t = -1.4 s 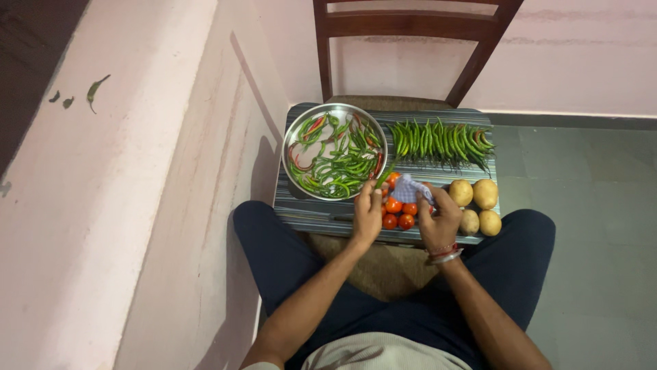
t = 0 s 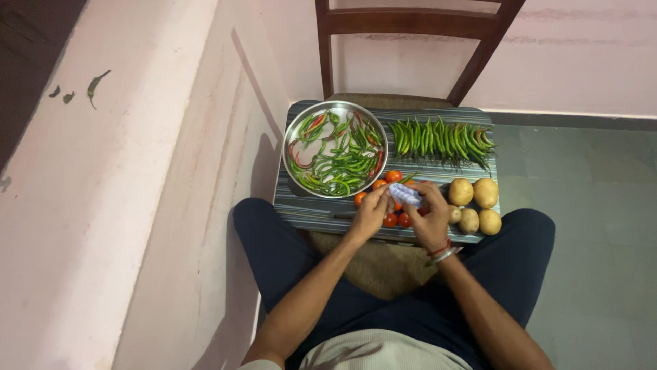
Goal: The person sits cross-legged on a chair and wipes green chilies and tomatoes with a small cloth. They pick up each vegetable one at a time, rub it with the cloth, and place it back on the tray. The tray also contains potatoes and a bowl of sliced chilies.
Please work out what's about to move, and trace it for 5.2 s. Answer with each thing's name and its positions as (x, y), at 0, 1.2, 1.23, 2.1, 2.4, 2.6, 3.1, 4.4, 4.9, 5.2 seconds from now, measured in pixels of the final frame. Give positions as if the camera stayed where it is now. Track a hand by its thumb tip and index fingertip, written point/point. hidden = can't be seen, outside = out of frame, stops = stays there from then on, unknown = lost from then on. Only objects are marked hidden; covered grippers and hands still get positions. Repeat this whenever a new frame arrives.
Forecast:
small blue-and-white checked cloth: (404, 194) (421, 186) (418, 186) (416, 186) (399, 198) (402, 195) (398, 198) (405, 198) (416, 190) (404, 197)
left hand: (389, 192)/(397, 184) (396, 207)/(405, 190) (396, 206)/(405, 190) (388, 193)/(397, 182) (391, 197)/(402, 190) (392, 203)/(399, 193) (388, 195)/(396, 193) stops
right hand: (409, 201)/(410, 185) (423, 192)/(425, 178) (420, 194)/(422, 180) (420, 194)/(421, 180) (402, 205)/(404, 190) (405, 203)/(406, 187) (403, 205)/(402, 189) (408, 206)/(410, 190) (417, 196)/(422, 183) (409, 205)/(411, 190)

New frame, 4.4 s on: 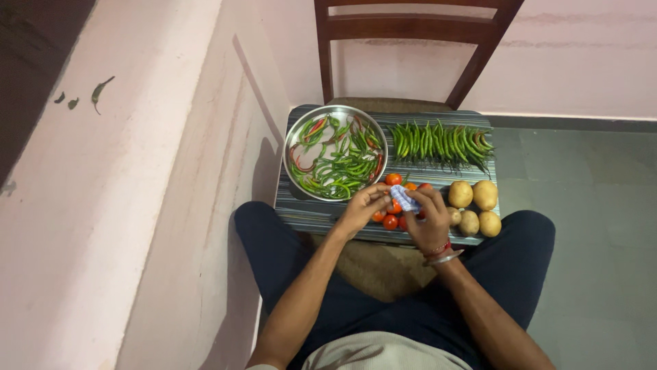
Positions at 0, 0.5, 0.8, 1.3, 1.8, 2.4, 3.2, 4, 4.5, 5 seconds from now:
small blue-and-white checked cloth: (404, 199) (415, 191) (403, 199) (418, 187) (416, 188) (394, 202) (396, 202) (426, 183) (396, 186) (395, 186)
left hand: (388, 198)/(394, 190) (387, 193)/(397, 188) (386, 195)/(393, 191) (387, 194)/(397, 188) (388, 197)/(400, 198) (381, 199)/(394, 189) (386, 208)/(392, 206) (390, 194)/(399, 186) (396, 197)/(405, 187) (399, 200)/(405, 188)
right hand: (407, 207)/(409, 191) (416, 197)/(421, 184) (408, 207)/(410, 191) (420, 196)/(424, 182) (421, 196)/(423, 182) (397, 209)/(397, 193) (398, 208)/(399, 193) (428, 186)/(446, 183) (413, 190)/(414, 190) (406, 195)/(408, 185)

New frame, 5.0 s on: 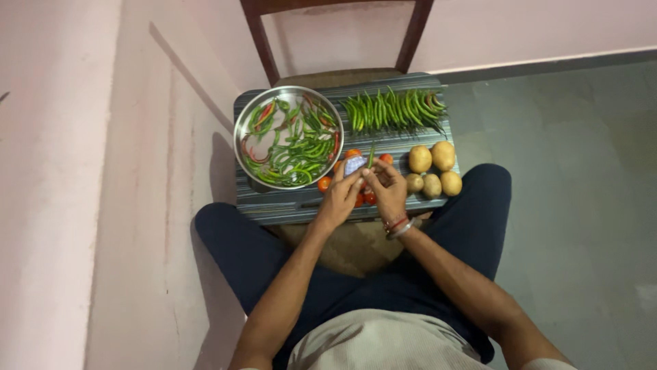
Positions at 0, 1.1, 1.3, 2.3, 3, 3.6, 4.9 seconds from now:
small blue-and-white checked cloth: (354, 165) (331, 160) (322, 173) (344, 221) (357, 175) (369, 168) (372, 169)
left hand: (360, 179)/(364, 166) (338, 168)/(343, 155) (326, 182)/(332, 168) (343, 235)/(355, 218) (343, 169)/(331, 140) (310, 149)/(307, 142) (259, 131)/(259, 123)
right hand: (367, 173)/(368, 163) (397, 111)/(409, 107) (408, 135)/(417, 134) (392, 206)/(395, 199) (363, 163)/(353, 160) (378, 157)/(370, 156) (380, 158)/(371, 156)

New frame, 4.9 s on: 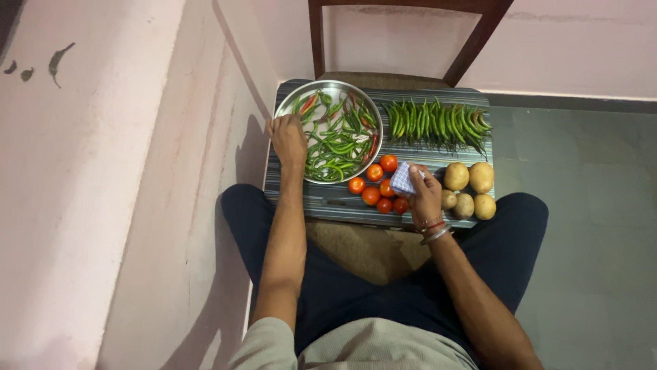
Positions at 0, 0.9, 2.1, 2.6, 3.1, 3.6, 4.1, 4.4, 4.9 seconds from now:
small blue-and-white checked cloth: (404, 179) (396, 182) (397, 191) (410, 175) (408, 177) (411, 177) (428, 170) (399, 182) (428, 169)
orange-yellow chili: hidden (336, 128) (397, 171) (391, 171) (396, 171) (401, 171) (399, 173) stops
left hand: (297, 123)/(299, 115) (320, 136)/(317, 130) (383, 177)/(391, 173) (389, 181)/(391, 166) (386, 180)/(392, 166) (395, 187)/(398, 171) (390, 181)/(398, 170) (383, 180)/(390, 177) (388, 185)/(397, 166)
right hand: (415, 169)/(406, 165) (401, 174)/(395, 168) (398, 180)/(391, 172) (407, 174)/(421, 161) (400, 177)/(413, 166) (403, 175)/(415, 166) (418, 168)/(430, 159) (397, 185)/(402, 171) (418, 168)/(429, 158)

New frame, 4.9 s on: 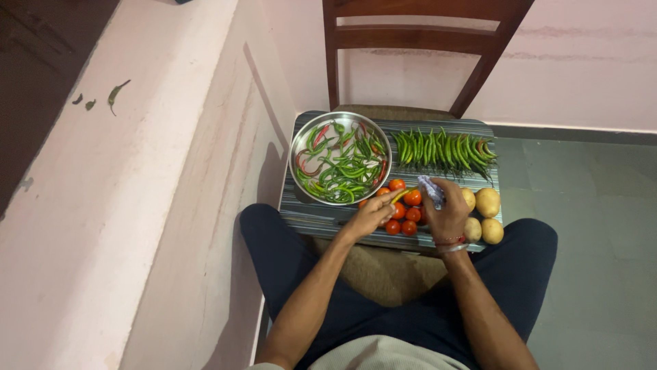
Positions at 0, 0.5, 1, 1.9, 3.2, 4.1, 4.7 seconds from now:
small blue-and-white checked cloth: (431, 191) (402, 201) (396, 208) stops
left hand: (394, 208)/(403, 190) (385, 205)/(397, 198) (382, 203)/(394, 204) (383, 203)/(394, 197) (385, 203)/(397, 193) (388, 208)/(394, 203) (385, 206)/(391, 208)
right hand: (422, 190)/(432, 180) (403, 207)/(405, 192) (395, 213)/(397, 196) stops

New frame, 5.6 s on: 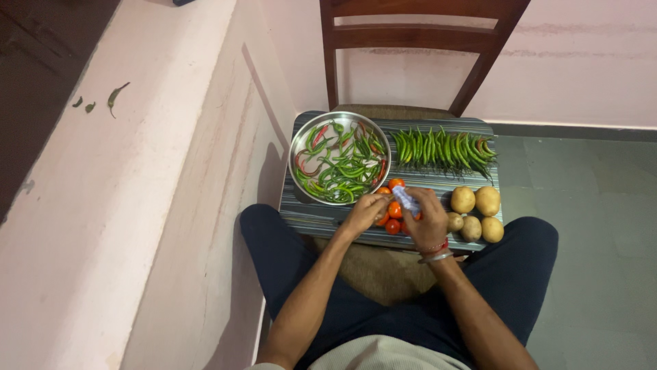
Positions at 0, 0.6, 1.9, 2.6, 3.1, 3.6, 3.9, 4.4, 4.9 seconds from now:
small blue-and-white checked cloth: (407, 200) (407, 199) (396, 205) (396, 204) (412, 193) (389, 190) (392, 187) (354, 169) (370, 177)
orange-yellow chili: hidden (394, 199) (396, 190) (398, 190) (398, 187) (399, 182) (407, 180) hidden hidden
left hand: (386, 200)/(388, 211) (390, 203)/(395, 198) (383, 201)/(393, 190) (384, 203)/(395, 195) (396, 203)/(402, 195) (397, 199)/(394, 186) (403, 199)/(399, 186) (367, 178)/(360, 163) (362, 184)/(364, 162)
right hand: (405, 205)/(409, 190) (405, 204)/(409, 190) (394, 211)/(398, 195) (397, 210)/(400, 194) (410, 192)/(420, 181) (398, 199)/(409, 190) (402, 193)/(410, 187) (443, 146)/(447, 143) (430, 138)/(434, 137)

